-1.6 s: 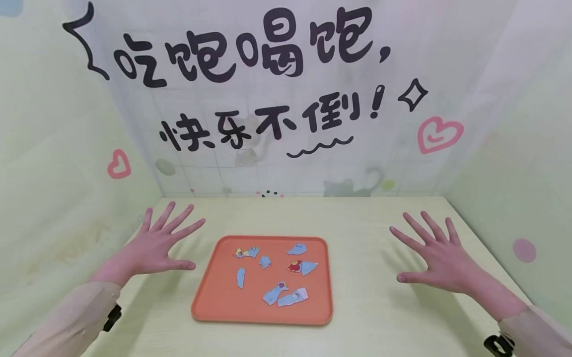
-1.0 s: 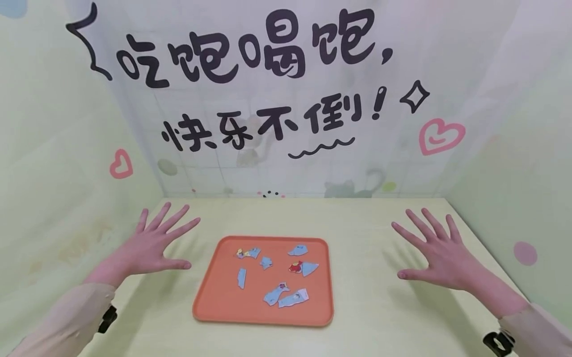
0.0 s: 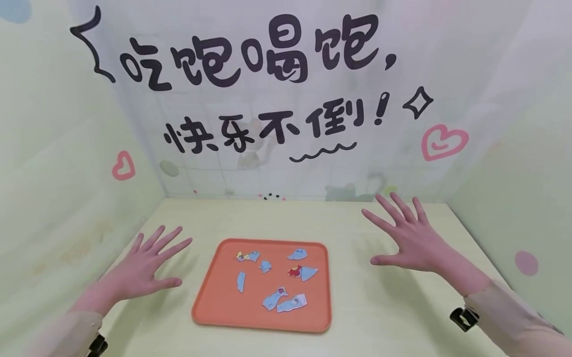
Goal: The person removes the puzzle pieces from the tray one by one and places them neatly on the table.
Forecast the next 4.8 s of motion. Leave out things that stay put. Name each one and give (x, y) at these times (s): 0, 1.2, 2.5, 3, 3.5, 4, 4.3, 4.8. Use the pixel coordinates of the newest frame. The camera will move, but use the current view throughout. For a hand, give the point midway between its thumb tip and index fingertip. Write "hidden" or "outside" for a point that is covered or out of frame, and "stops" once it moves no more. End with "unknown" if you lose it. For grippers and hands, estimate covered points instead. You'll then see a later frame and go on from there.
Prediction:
blue puzzle piece with yellow picture: (248, 256) (248, 256) (248, 256) (247, 256) (249, 257) (248, 256) (249, 255) (264, 233)
left hand: (179, 260) (189, 282) (193, 296) stops
right hand: (357, 234) (277, 226) (235, 250) (241, 255) (242, 257) (243, 256) (243, 255) (258, 234)

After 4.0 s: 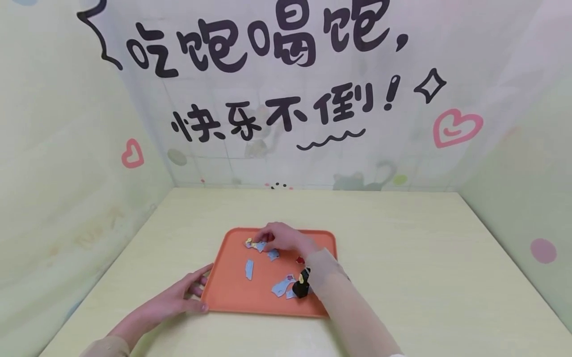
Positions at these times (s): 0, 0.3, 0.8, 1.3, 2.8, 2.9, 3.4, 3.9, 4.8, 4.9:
blue puzzle piece with yellow picture: (256, 245) (256, 243) (271, 221) (304, 201) (346, 217) stops
right hand: (250, 244) (250, 243) (265, 223) (298, 204) (338, 219) (338, 220) (339, 221) (339, 221) (312, 209) (306, 209)

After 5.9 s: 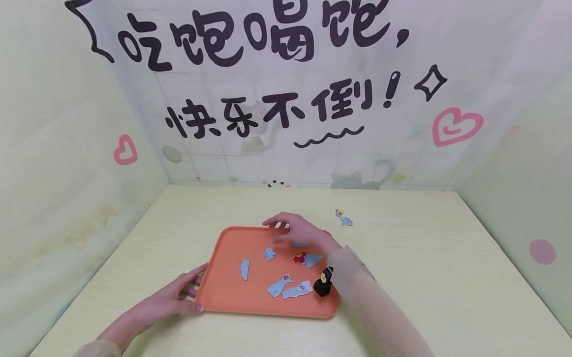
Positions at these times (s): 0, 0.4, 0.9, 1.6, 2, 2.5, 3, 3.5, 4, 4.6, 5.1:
small star-shaped blue puzzle piece: (269, 254) (269, 254) (269, 254) (269, 257) (269, 253) (276, 237) (292, 218) (328, 201) (359, 200) (367, 212) (368, 218)
right hand: (259, 232) (256, 244) (257, 254) (259, 256) (260, 252) (266, 235) (281, 217) (318, 201) (348, 199) (356, 210) (358, 217)

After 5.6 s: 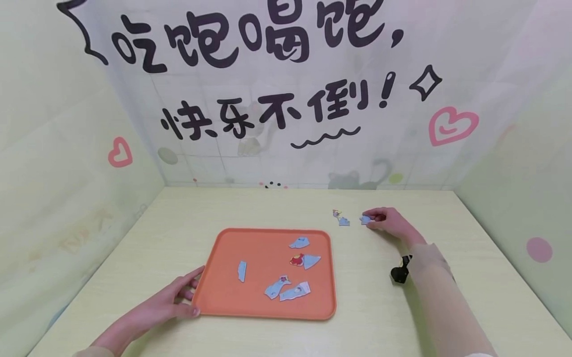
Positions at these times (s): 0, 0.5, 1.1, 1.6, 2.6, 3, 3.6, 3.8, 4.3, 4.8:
right hand: (356, 219) (355, 220) (355, 221) (354, 219) (307, 206) (291, 221) (288, 241) (288, 243) (288, 245) (291, 238)

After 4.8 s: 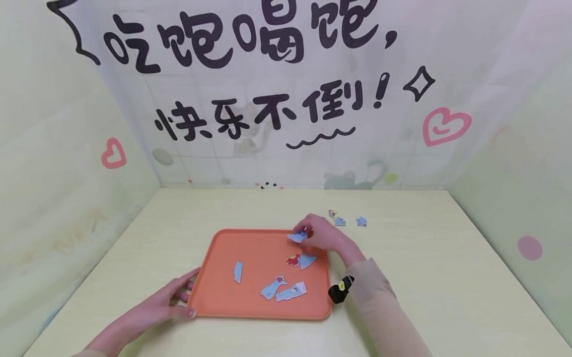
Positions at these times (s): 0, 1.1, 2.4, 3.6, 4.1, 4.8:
wide tapered blue puzzle piece: (298, 237) (362, 205) (388, 222) stops
right hand: (287, 238) (352, 205) (379, 221) (378, 223) (366, 217) (305, 214)

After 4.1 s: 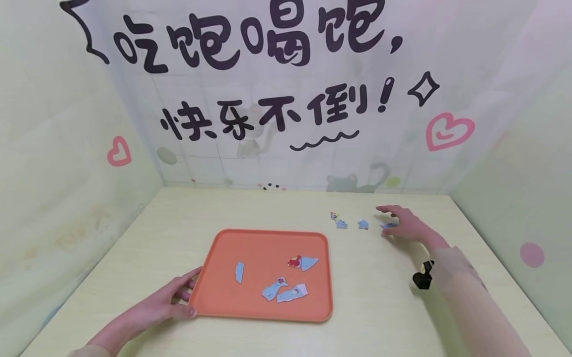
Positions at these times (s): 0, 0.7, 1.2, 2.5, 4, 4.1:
red picture puzzle piece: (295, 262) (295, 262) (295, 262) (294, 262) (327, 233) (330, 232)
right hand: (368, 219) (308, 215) (283, 231) (281, 264) (314, 236) (317, 235)

